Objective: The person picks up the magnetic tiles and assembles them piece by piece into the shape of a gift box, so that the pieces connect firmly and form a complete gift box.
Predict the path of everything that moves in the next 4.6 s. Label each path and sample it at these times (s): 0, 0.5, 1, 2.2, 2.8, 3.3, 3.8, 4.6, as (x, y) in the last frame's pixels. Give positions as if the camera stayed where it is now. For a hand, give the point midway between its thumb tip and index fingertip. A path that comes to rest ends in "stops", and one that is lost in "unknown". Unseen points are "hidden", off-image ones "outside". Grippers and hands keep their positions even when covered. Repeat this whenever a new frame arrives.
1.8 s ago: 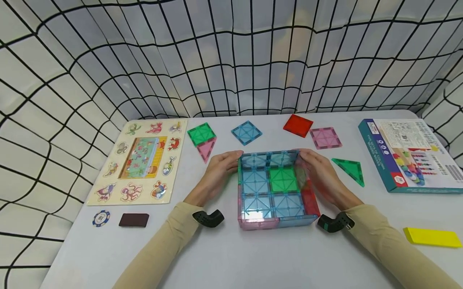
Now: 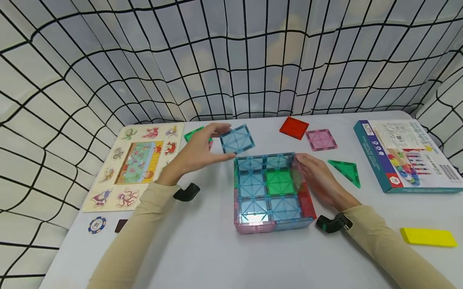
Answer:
blue square magnetic tile: (237, 140) (252, 169) stops
pink square magnetic tile: (321, 140) (321, 140) (321, 140) (319, 140) (283, 166) stops
left hand: (223, 143) (239, 169) (240, 171) (228, 176) (231, 176) (230, 176) (230, 175) (218, 153)
right hand: (286, 156) (286, 156) (286, 155) (308, 139) (274, 169) (273, 169) (273, 169) (291, 130)

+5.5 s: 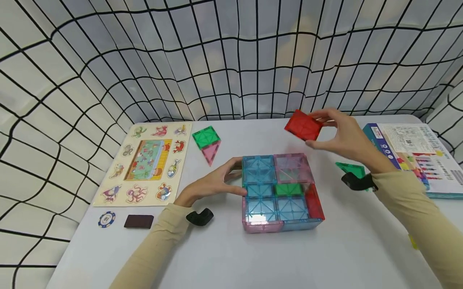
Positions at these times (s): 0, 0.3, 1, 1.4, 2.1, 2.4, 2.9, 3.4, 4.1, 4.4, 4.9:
red square magnetic tile: (304, 126) (270, 187) (263, 202) stops
green square magnetic tile: (206, 137) (206, 137) (206, 137) (206, 137) (206, 137) (206, 137) (206, 137) (206, 137) (209, 135) (215, 141) (222, 150)
right hand: (298, 132) (269, 189) (260, 205) (267, 199) (269, 196) (266, 199) (266, 200) (276, 194) (298, 185) (302, 186) (305, 186)

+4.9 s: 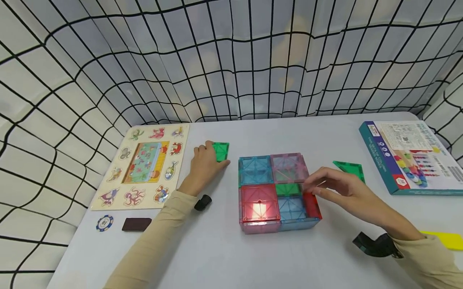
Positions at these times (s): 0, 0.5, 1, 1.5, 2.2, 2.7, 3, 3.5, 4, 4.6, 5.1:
green square magnetic tile: (218, 151) (220, 143) (230, 135) (243, 142) (286, 152) (305, 190) (298, 199) (297, 200) (298, 200) (292, 197) (292, 197)
pink triangular magnetic tile: (215, 154) (216, 154) (216, 154) (228, 158) (215, 165) (215, 169) (212, 169) (208, 169) (208, 169) (208, 169) (214, 166)
left hand: (212, 152) (207, 142) (215, 141) (220, 152) (203, 162) (206, 156) (227, 155) (231, 161) (231, 165) (225, 158) (208, 164)
right hand: (301, 186) (289, 171) (246, 146) (244, 143) (291, 152) (306, 176) (298, 181) (301, 180) (295, 171) (302, 160) (305, 166)

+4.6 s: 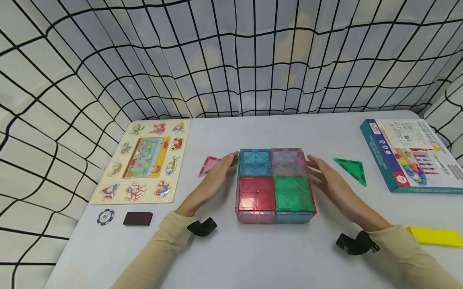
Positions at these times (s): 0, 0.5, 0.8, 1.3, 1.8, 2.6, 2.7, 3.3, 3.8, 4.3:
pink triangular magnetic tile: (208, 165) (215, 162) (213, 162) (228, 155) (252, 169) stops
green triangular magnetic tile: (354, 169) (354, 169) (354, 169) (354, 169) (350, 167) (348, 170) (347, 169) (303, 168) (294, 171) (297, 172)
left hand: (227, 154) (209, 161) (206, 162) (225, 159) (248, 176) (249, 176) (249, 176) (248, 176) (249, 176) (249, 171)
right hand: (304, 157) (306, 163) (297, 166) (297, 167) (325, 163) (338, 170) (339, 170) (297, 171) (288, 175) (300, 162)

